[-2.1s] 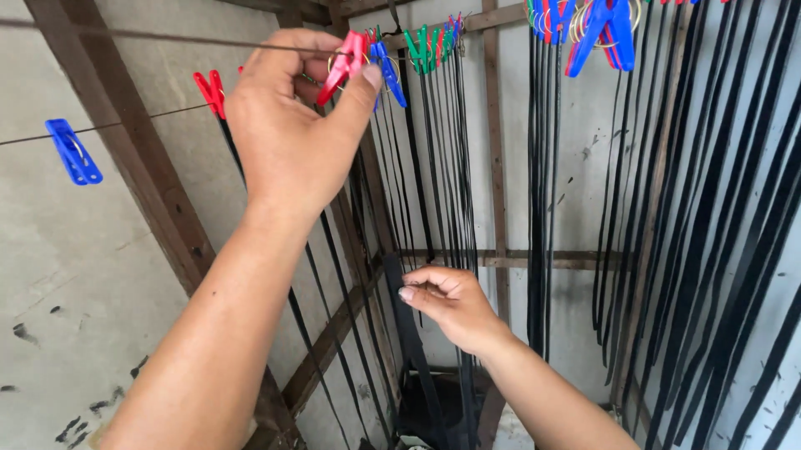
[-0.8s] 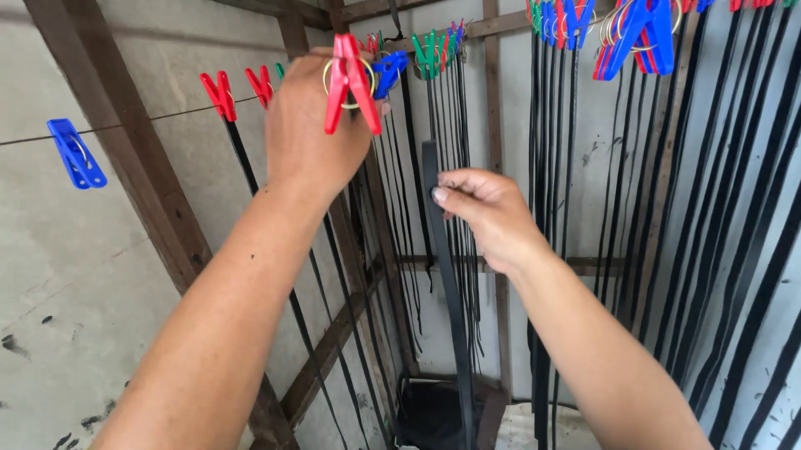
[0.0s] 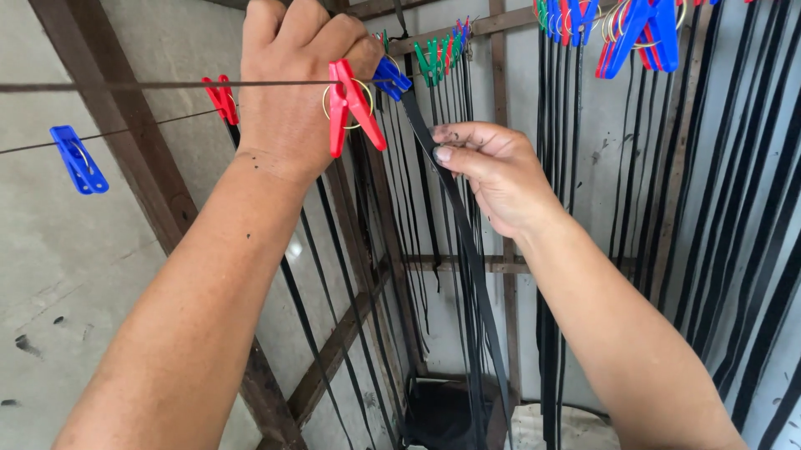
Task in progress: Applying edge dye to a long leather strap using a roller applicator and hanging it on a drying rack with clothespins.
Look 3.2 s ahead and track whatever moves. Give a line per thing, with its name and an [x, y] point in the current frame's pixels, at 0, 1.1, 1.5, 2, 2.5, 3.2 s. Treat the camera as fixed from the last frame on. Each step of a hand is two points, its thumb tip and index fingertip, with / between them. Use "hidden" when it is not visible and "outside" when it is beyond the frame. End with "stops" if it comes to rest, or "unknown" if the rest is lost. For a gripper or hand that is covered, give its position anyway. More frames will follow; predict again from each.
long black leather strap: [479, 275] [464, 274] [437, 266] [440, 274] [434, 266] [440, 262]
blue plastic clothespin: [390, 77] [394, 55] [392, 59] [398, 66] [404, 64] [406, 61]
left hand: [345, 29]/[365, 51] [348, 68]/[384, 0] [384, 36]/[390, 26] [395, 46]/[394, 35] [398, 46]/[399, 34] [387, 41]/[386, 17]
right hand: [441, 157]/[437, 135] [437, 149]/[431, 126] [439, 176]/[423, 156] [459, 266]/[440, 260] [467, 309]/[444, 310] [478, 329]/[445, 335]

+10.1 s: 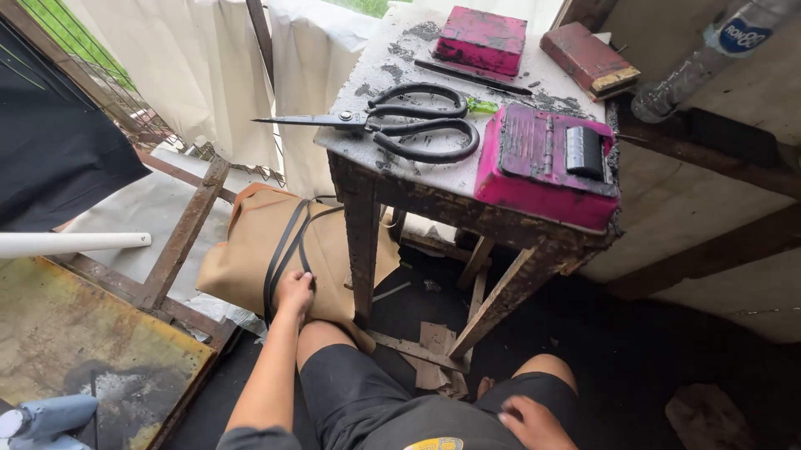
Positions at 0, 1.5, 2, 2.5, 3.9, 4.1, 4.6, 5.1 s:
long black leather strap: [304, 256] [335, 338] [435, 365] [479, 372] [601, 322] [579, 320] [490, 281] [469, 117]
left hand: [310, 274]/[312, 273] [137, 261]/[136, 259] [302, 326]/[302, 315] [451, 367]/[448, 373] [560, 334]/[557, 324] [507, 331]/[506, 331] [339, 277]/[356, 265] [273, 21]/outside

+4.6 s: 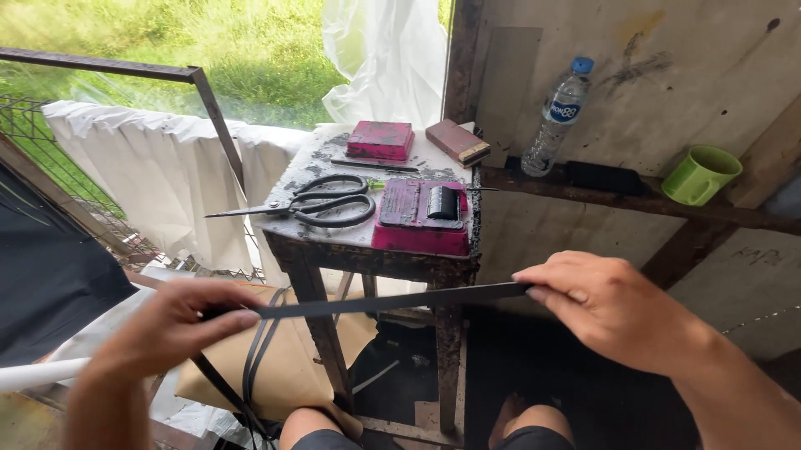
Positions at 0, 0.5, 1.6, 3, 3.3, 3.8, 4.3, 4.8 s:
long black leather strap: [363, 304] [319, 193] [396, 152] [381, 132] [375, 139] [349, 165] [348, 175] [389, 190]
left hand: [254, 321]/[270, 312] [193, 157]/[198, 139] [347, 158]/[349, 141] [328, 140]/[330, 132] [314, 144]/[317, 135] [287, 146]/[292, 138] [291, 163]/[294, 157] [332, 182]/[335, 182]
right hand: [537, 294]/[514, 276] [511, 271]/[505, 274] [480, 197]/[468, 195] [445, 183]/[446, 178] [446, 186]/[437, 179] [435, 186]/[426, 183] [442, 196]/[432, 193] [489, 201]/[482, 198]

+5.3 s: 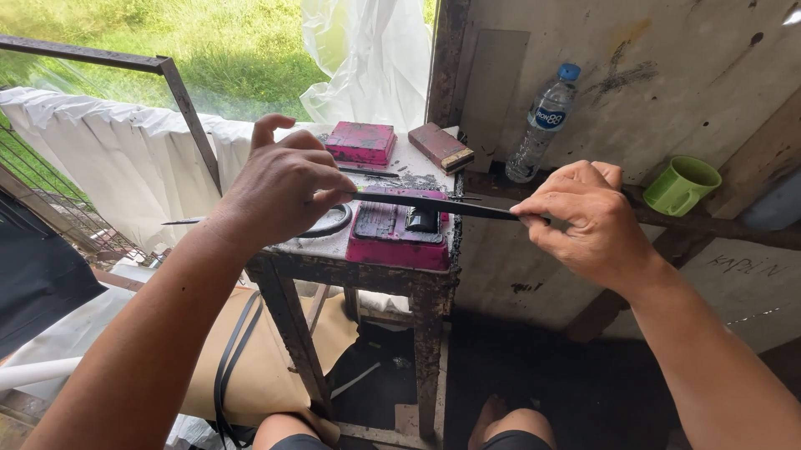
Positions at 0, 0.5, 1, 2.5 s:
long black leather strap: [413, 201] [457, 207] [478, 211] [322, 192]
left hand: [348, 195]/[350, 198] [408, 206]/[407, 206] [436, 208]/[435, 208] [247, 184]/[249, 175]
right hand: [527, 217]/[519, 216] [585, 227]/[577, 225] [616, 229]/[607, 230] [421, 208]/[407, 206]

